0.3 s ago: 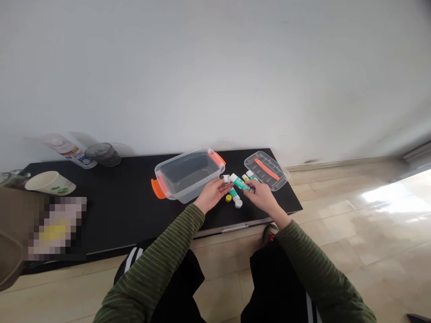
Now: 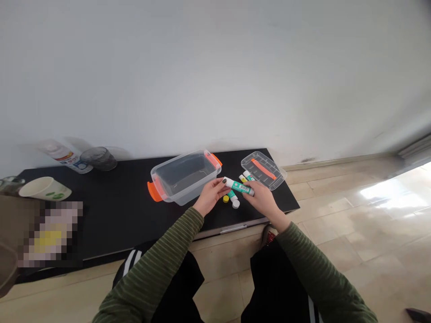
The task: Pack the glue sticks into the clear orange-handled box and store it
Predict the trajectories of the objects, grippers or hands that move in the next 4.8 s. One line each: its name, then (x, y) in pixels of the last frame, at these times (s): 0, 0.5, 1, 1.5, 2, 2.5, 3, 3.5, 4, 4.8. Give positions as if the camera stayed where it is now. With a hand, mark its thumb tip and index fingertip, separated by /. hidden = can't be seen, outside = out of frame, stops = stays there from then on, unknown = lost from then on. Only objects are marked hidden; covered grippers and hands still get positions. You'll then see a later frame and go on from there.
green and white glue stick: (232, 195) (232, 195) (232, 195) (232, 195) (232, 195) (224, 188) (231, 179) (248, 181) (247, 187) (258, 178)
green and white glue stick: (240, 188) (240, 189) (258, 175) (250, 178) (241, 187) stops
white glue stick cap: (228, 181) (232, 184) (253, 170) (246, 174) (238, 181) stops
white glue stick cap: (236, 204) (236, 204) (236, 204) (236, 204) (236, 204) (236, 203) (236, 203) (228, 179) (230, 181) (251, 173)
left hand: (227, 181)/(227, 181) (231, 185)/(233, 183) (226, 199)/(227, 193) (225, 203)/(226, 198) (225, 201)/(226, 198) (223, 202)/(224, 199) (235, 205)/(233, 197) (230, 180)/(232, 178) (232, 182)/(233, 178) (224, 203)/(226, 197)
right hand: (244, 193)/(242, 186) (242, 198)/(239, 196) (260, 180)/(262, 178) (254, 184)/(256, 182) (240, 189)/(237, 189) (228, 194)/(231, 191) (238, 186)/(240, 185) (251, 190)/(251, 185) (246, 195)/(243, 189) (259, 182)/(261, 182)

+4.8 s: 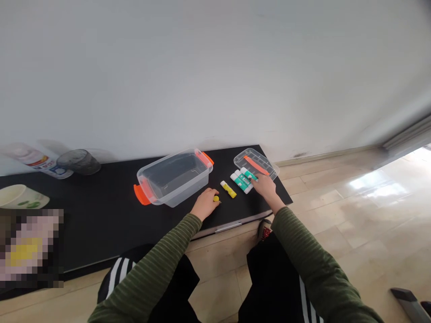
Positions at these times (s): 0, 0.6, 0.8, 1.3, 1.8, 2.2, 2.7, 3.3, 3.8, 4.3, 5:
clear plastic box with orange latches: (174, 178) (174, 178) (174, 178) (174, 178) (174, 178) (174, 178) (180, 177) (193, 192) stops
yellow glue stick: (228, 189) (228, 189) (217, 193) (217, 190) (219, 199) (214, 205) (207, 206) (139, 214) (155, 228) (159, 235) (168, 230)
green and white glue stick: (250, 176) (242, 182) stops
green and white glue stick: (240, 183) (240, 183) (240, 183) (240, 183) (240, 183) (240, 183) (240, 183) (240, 183) (240, 183) (240, 183) (233, 188)
yellow glue stick cap: (216, 198) (216, 198) (216, 198) (213, 189) (216, 191) (216, 195) (215, 186) (172, 182) (174, 214) stops
left hand: (217, 202)/(220, 196) (215, 201)/(219, 198) (215, 201)/(220, 198) (215, 187)/(214, 187) (217, 188)/(218, 186) (217, 194)/(220, 191) (154, 178)/(144, 164) (165, 207)/(158, 191) (165, 206)/(163, 197) (165, 205)/(164, 196) (165, 203)/(164, 191)
right hand: (253, 179)/(254, 180) (233, 188)/(232, 186) (223, 197)/(224, 193) (227, 194)/(229, 190) (232, 198)/(227, 191) (226, 206)/(222, 204) (223, 198)/(222, 197) (186, 196)/(188, 191) (185, 218)/(184, 219) (227, 171)/(223, 167) (235, 196)/(238, 198)

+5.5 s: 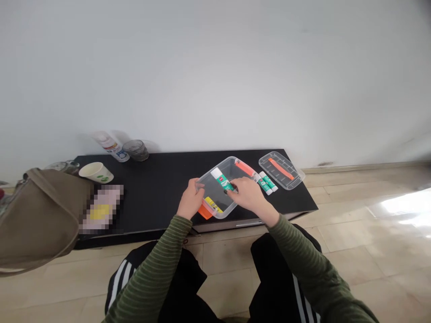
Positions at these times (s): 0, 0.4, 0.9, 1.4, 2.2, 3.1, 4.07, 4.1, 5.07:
clear plastic box with orange latches: (225, 187) (226, 188) (225, 188) (227, 188) (226, 188) (227, 188) (230, 189) (231, 190) (235, 191)
green and white glue stick: (269, 181) (269, 181) (269, 181) (269, 181) (269, 181) (269, 181) (272, 164) (272, 162) hidden
green and white glue stick: (264, 185) (264, 185) (264, 185) (264, 185) (229, 179) (224, 197) (226, 198) stops
green and white glue stick: (224, 181) (218, 199) (219, 200) (220, 200) (219, 201) (218, 201) (220, 202) stops
white glue stick cap: hidden hidden hidden hidden (220, 171) (218, 190) (221, 190) (221, 190) (225, 189)
white glue stick cap: (263, 174) (263, 174) (263, 174) (263, 174) (263, 174) (263, 174) (270, 156) (271, 152) hidden
left hand: (201, 190)/(201, 181) (201, 191)/(201, 182) (202, 190)/(202, 181) (202, 189)/(201, 180) (202, 190)/(202, 180) (202, 190)/(203, 181) (204, 189)/(206, 178) (205, 189)/(207, 178) (209, 187)/(212, 176)
right hand: (229, 191)/(231, 190) (224, 206)/(223, 199) (234, 177)/(227, 175) (266, 188)/(266, 187) (233, 187)/(237, 185) (230, 180)/(229, 179) (270, 173)/(273, 173) (270, 170)/(272, 170) unknown

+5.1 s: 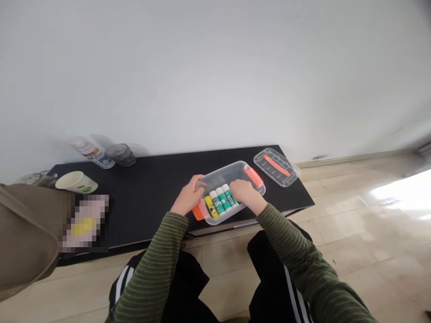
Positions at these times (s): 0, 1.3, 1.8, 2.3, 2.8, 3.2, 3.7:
clear lid with orange handle: (276, 167) (278, 151) (230, 183) (229, 184) stops
yellow glue stick: (211, 207) (209, 200) stops
left hand: (202, 190)/(205, 178) (201, 182)/(201, 178) (204, 178)/(205, 176) (204, 179)/(203, 178) (205, 189)/(209, 187) (209, 191)/(208, 186) (207, 191)/(204, 183)

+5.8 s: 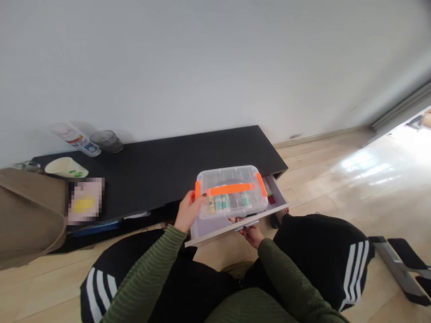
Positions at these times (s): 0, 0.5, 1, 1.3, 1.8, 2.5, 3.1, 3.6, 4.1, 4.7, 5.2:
clear plastic box with orange latches: (231, 195) (231, 209) (224, 208) (214, 193) (214, 193) (214, 193) (214, 193) (214, 193) (214, 193) (214, 193) (219, 216)
clear lid with orange handle: (231, 189) (231, 205) (224, 205) (214, 190) (214, 190) (214, 190) (214, 190) (214, 190) (214, 190) (214, 190) (221, 212)
pale drawer with metal handle: (245, 224) (246, 231) (244, 229) (242, 226) (239, 202) (234, 192) (234, 192) (234, 192) (235, 192) (241, 209) (247, 229)
left hand: (204, 195)/(203, 197) (207, 215)/(203, 218) (202, 221)/(201, 222) (195, 217)/(198, 215) (202, 215)/(205, 215) (212, 224)/(211, 234) (204, 191)/(204, 171) (161, 228)/(159, 217) (132, 229)/(136, 224) (132, 227)/(136, 225) (224, 247)/(229, 246)
right hand: (241, 227)/(244, 224) (241, 231)/(245, 229) (240, 227)/(241, 228) (240, 223)/(241, 225) (234, 210)/(236, 206) (226, 207)/(229, 208) (244, 183)/(240, 162) (234, 193)/(234, 194) (230, 192)/(234, 194) (232, 209)/(234, 215) (235, 210)/(239, 209)

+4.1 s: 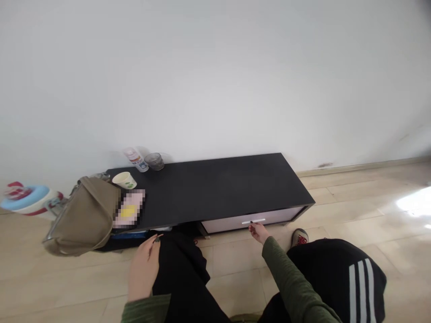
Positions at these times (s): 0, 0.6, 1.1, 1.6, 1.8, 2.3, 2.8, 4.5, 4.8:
clear plastic box with orange latches: (232, 223) (232, 223) (235, 247) (269, 233) (265, 220) (241, 186) (240, 180) (226, 179) (227, 179)
clear lid with orange handle: (232, 219) (232, 219) (236, 244) (266, 228) (262, 216) (241, 178) (241, 166) (279, 155) (277, 164)
pale drawer with metal handle: (254, 221) (259, 243) (265, 269) (243, 259) (227, 241) (253, 219) stops
left hand: (158, 242)/(162, 238) (159, 241)/(162, 239) (237, 286)/(243, 287) (235, 268)/(240, 275) (232, 248)/(236, 250) (220, 180)/(218, 183) (216, 174)/(218, 180) (198, 178)/(200, 178) (212, 181)/(214, 179)
right hand: (249, 219)/(254, 222) (250, 241)/(251, 248) (253, 242)/(257, 241) (286, 224)/(287, 219) (288, 207)/(288, 205) (262, 177)/(263, 181) (263, 171)/(265, 181) (290, 171)/(289, 169) (292, 185)/(286, 184)

